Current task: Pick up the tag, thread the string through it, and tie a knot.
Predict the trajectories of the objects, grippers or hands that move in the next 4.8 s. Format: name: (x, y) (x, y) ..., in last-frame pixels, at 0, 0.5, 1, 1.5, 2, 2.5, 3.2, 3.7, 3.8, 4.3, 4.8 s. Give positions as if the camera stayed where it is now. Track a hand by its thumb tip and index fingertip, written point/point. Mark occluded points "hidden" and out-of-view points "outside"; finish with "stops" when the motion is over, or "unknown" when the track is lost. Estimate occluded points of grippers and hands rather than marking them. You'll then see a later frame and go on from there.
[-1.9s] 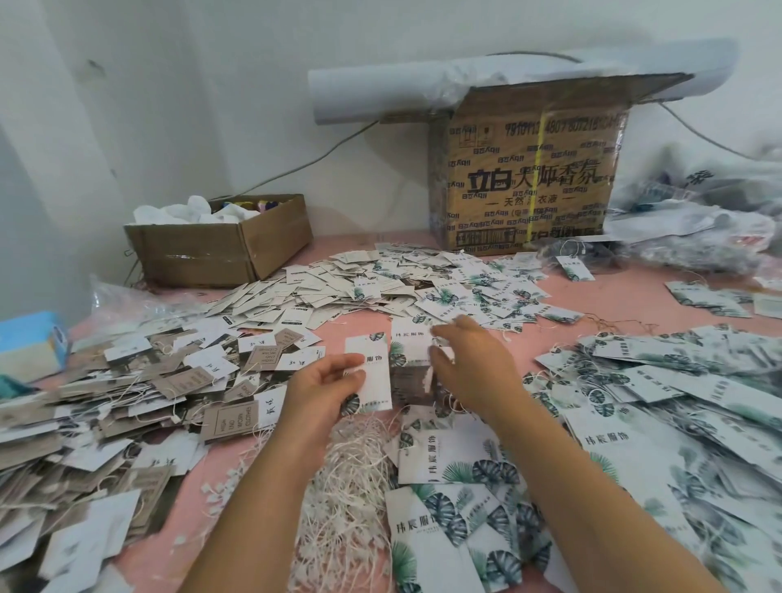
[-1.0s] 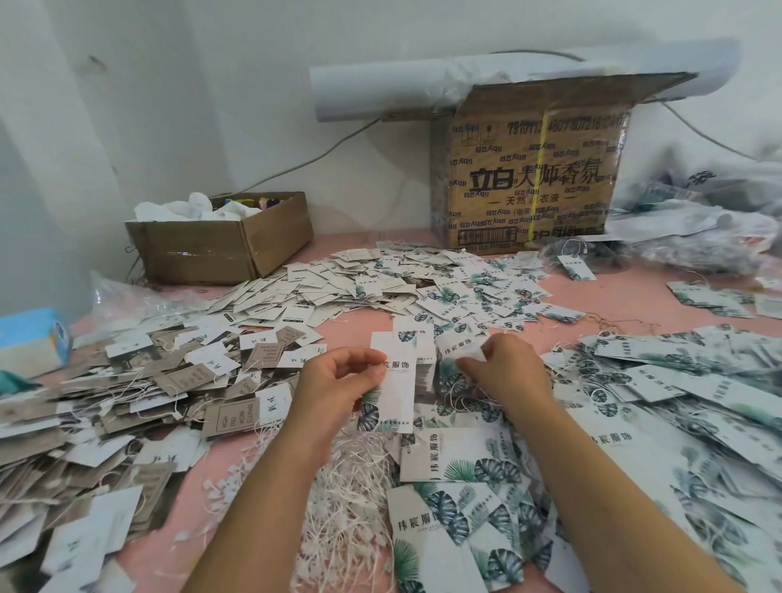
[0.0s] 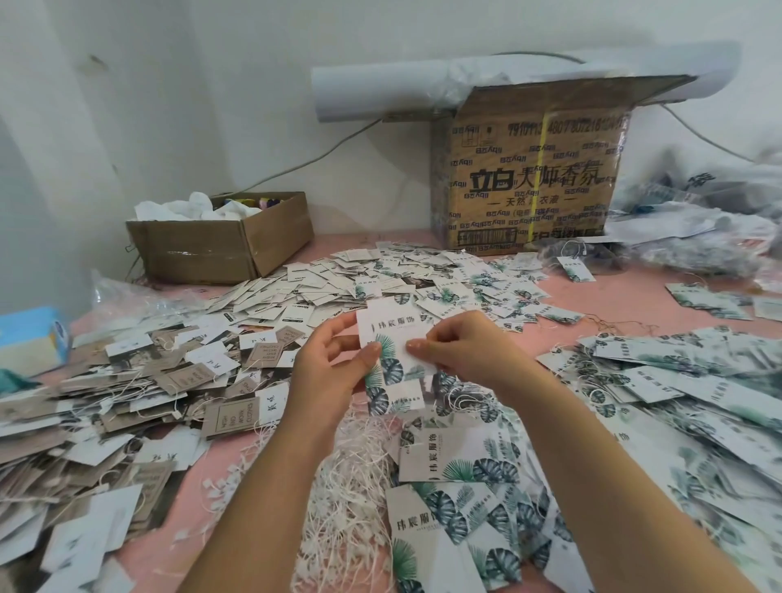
white leaf-print card tag: (389, 377) (417, 390) (423, 391) (415, 396) (394, 385) (391, 378) (403, 367) stops
translucent leaf-print tag: (401, 345) (418, 371) (423, 370) (418, 380) (399, 371) (391, 359) (399, 348) (399, 349) (401, 349) (407, 359) (409, 359)
white tag string: hidden (429, 307) (441, 299) (428, 304) (410, 326) (399, 316) (407, 312) hidden hidden hidden (386, 314)
left hand: (378, 345)/(360, 311) (410, 330)/(418, 332) (429, 347)/(429, 336) (420, 354)/(424, 362) (399, 349)/(402, 358) (401, 350)/(402, 335) (417, 361)/(393, 293) (426, 357)/(402, 292) (425, 355)/(401, 295) (413, 318)/(405, 301) (391, 331)/(387, 314)
right hand: (399, 343)/(428, 366) (422, 325)/(411, 297) (432, 310)/(437, 280) (413, 321)/(415, 296) (420, 322)/(401, 327) (395, 315)/(390, 308) (410, 307)/(409, 311) (402, 312)/(399, 316) (401, 313)/(398, 318) (401, 308)/(402, 313) (388, 315)/(386, 315)

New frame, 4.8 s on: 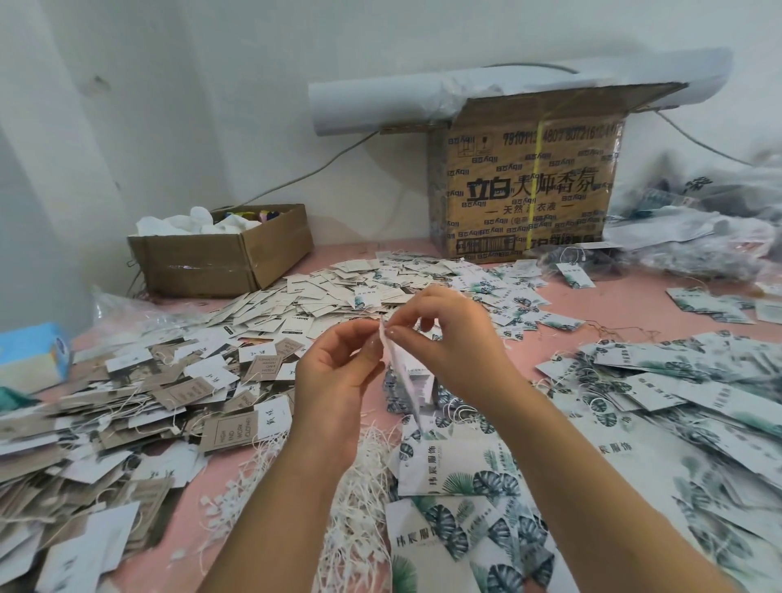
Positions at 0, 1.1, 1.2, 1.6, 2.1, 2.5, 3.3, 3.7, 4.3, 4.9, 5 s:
white leaf-print card tag: (403, 379) (383, 411) (382, 411) (376, 412) (376, 413) (397, 408) (390, 411) (398, 411) (403, 416) stops
translucent leaf-print tag: (406, 370) (386, 406) (384, 407) (376, 406) (375, 407) (407, 401) (392, 403) (401, 404) (405, 409) (398, 410) (399, 414)
white tag string: (382, 325) (379, 366) (376, 365) (374, 372) (376, 373) (395, 358) (397, 333) (404, 337) (401, 342) (402, 351) (399, 349)
left hand: (387, 343)/(383, 325) (353, 331)/(357, 333) (353, 330)/(357, 332) (359, 332)/(364, 331) (365, 333)/(369, 335) (360, 337)/(365, 324) (390, 322)/(390, 318) (397, 328)/(401, 326) (398, 326)/(404, 328) (406, 327)/(406, 326) (406, 330)/(403, 330)
right hand: (385, 326)/(383, 327) (403, 370)/(388, 355) (393, 386)/(384, 366) (385, 407)/(378, 409) (377, 397)/(385, 402) (424, 360)/(423, 355) (402, 333)/(397, 322) (405, 322)/(402, 313) (391, 316)/(396, 321) (401, 325)/(401, 328) (398, 330)/(397, 331)

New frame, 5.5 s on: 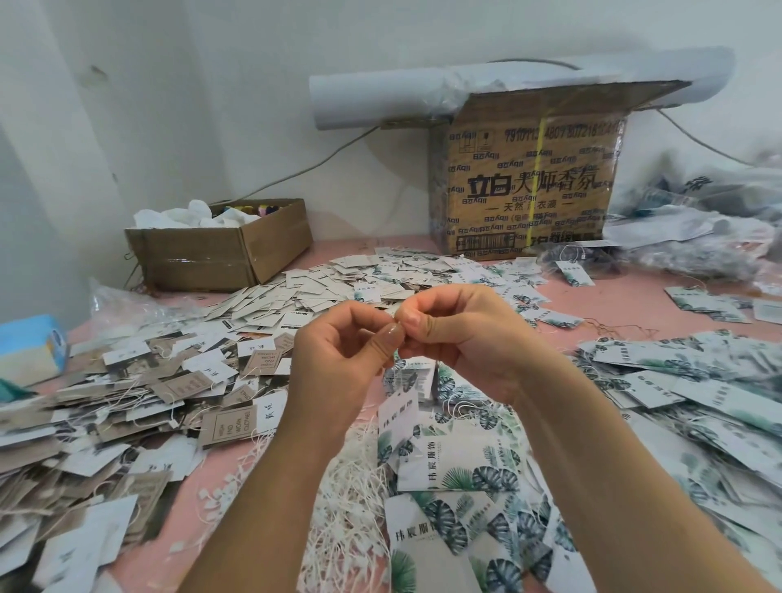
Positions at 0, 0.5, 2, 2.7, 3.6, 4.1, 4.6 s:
white leaf-print card tag: (397, 425) (403, 433) (420, 472) hidden hidden hidden hidden
translucent leaf-print tag: (398, 419) (403, 427) (413, 473) stops
white tag string: hidden hidden hidden hidden hidden (478, 301) (388, 370)
left hand: (408, 330)/(403, 331) (400, 322)/(390, 328) (406, 407)/(416, 401) (373, 388)/(394, 388) (387, 341)/(395, 370) (384, 372)/(390, 394) (384, 356)/(389, 384)
right hand: (398, 326)/(397, 331) (387, 311)/(391, 320) (436, 448)/(443, 425) (363, 508)/(349, 486) (372, 387)/(375, 402) (477, 289)/(482, 295) (381, 378)/(388, 384)

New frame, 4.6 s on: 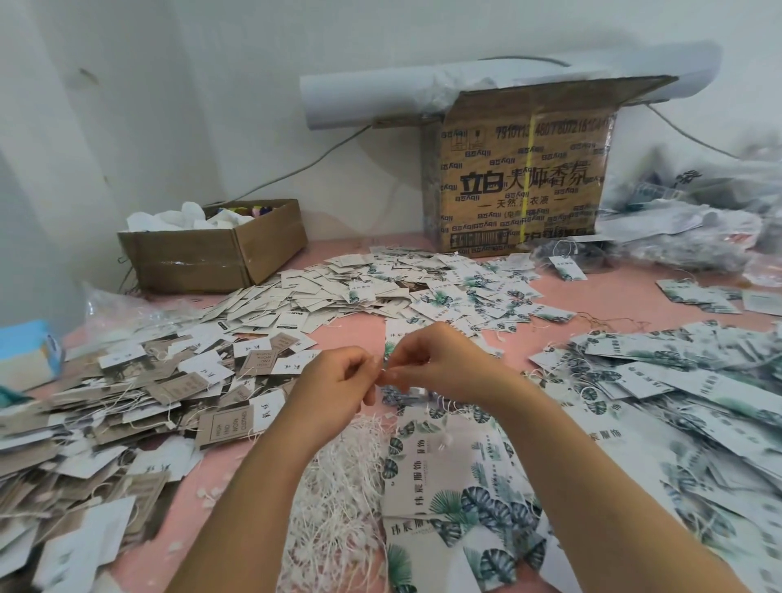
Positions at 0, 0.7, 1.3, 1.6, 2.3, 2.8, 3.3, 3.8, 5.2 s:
white leaf-print card tag: (401, 334) (400, 340) (357, 350) (365, 353) (377, 361) (379, 360) (364, 346) (369, 366) (388, 370)
translucent leaf-print tag: (452, 368) (452, 368) (452, 368) (449, 363) (454, 360) (460, 349) (385, 352) (371, 350) (387, 357)
white tag string: (382, 367) hidden hidden hidden hidden hidden hidden (423, 367) (411, 300)
left hand: (377, 352)/(383, 380) (366, 348)/(376, 364) (352, 355)/(353, 361) (358, 358)/(362, 366) (371, 370)/(376, 365) (374, 372)/(377, 365) (375, 362)/(377, 351) (359, 329)/(359, 317) (387, 332)/(384, 312)
right hand: (375, 374)/(383, 380) (395, 348)/(393, 348) (436, 363)/(474, 369) (438, 375)/(479, 378) (449, 368)/(483, 377) (459, 352)/(483, 367) (390, 357)/(420, 374) (406, 325)/(397, 339) (410, 297)/(405, 299)

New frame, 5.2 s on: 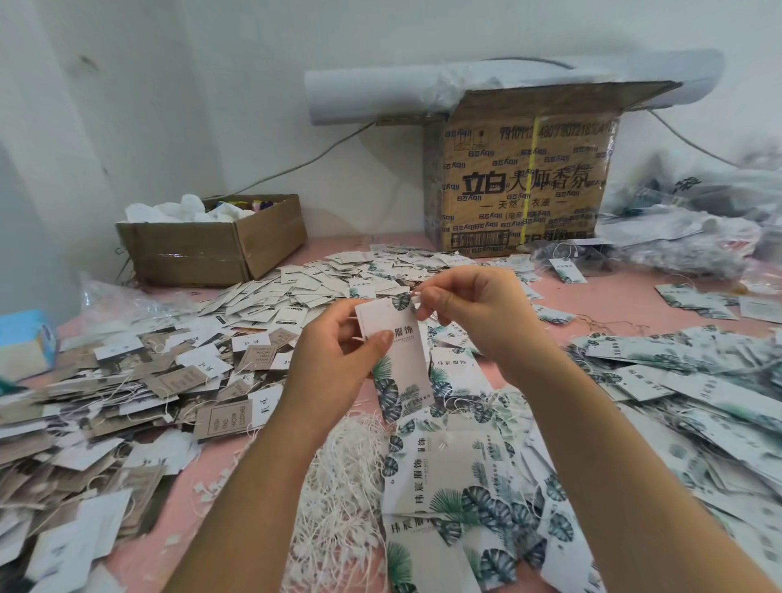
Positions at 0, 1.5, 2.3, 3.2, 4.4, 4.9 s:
white leaf-print card tag: (393, 367) (396, 370) (401, 370) (399, 366) (400, 398) (396, 408)
translucent leaf-print tag: (398, 352) (399, 358) (405, 359) (406, 361) (404, 392) (384, 401)
white tag string: (417, 297) (399, 303) (386, 307) (380, 328) (398, 338) (400, 342)
left hand: (391, 329)/(389, 308) (396, 324)/(408, 309) (387, 315)/(391, 316) (351, 315)/(356, 320) (399, 317)/(381, 286) (406, 313)/(379, 284)
right hand: (415, 294)/(411, 296) (397, 300)/(401, 307) (386, 309)/(385, 313) (466, 293)/(476, 276) (394, 309)/(398, 311) (394, 302)/(397, 316)

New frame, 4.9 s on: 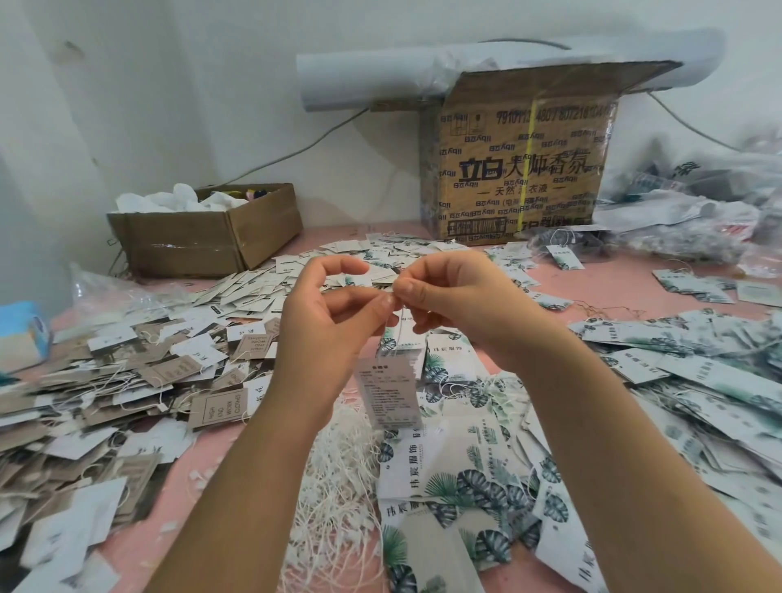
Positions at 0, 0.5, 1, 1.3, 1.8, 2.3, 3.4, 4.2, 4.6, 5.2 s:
white leaf-print card tag: (390, 391) (391, 395) (392, 394) (391, 395) (385, 393) (382, 409) (422, 352) (379, 362) (453, 443) hidden
translucent leaf-print tag: (378, 385) (378, 389) (376, 389) (375, 389) (373, 388) (378, 403) (418, 341) (383, 343) (455, 437) hidden
white tag string: (393, 325) (396, 323) (393, 323) (394, 318) (371, 316) (371, 330) (358, 282) hidden hidden hidden
left hand: (399, 295)/(371, 267) (399, 292)/(363, 258) (394, 289)/(366, 259) (396, 280)/(362, 255) (381, 275)/(358, 269) (373, 284)/(372, 309) (423, 352)/(421, 304) (379, 322)/(362, 268) (380, 374)/(386, 363) (361, 352)/(381, 349)
right hand: (387, 285)/(390, 299) (385, 288)/(387, 294) (384, 285)/(386, 293) (387, 282)/(380, 286) (370, 281)/(366, 289) (372, 270)/(370, 292) (371, 282)/(374, 268) (380, 334)/(374, 322) (430, 386)/(419, 384) (350, 484)/(375, 458)

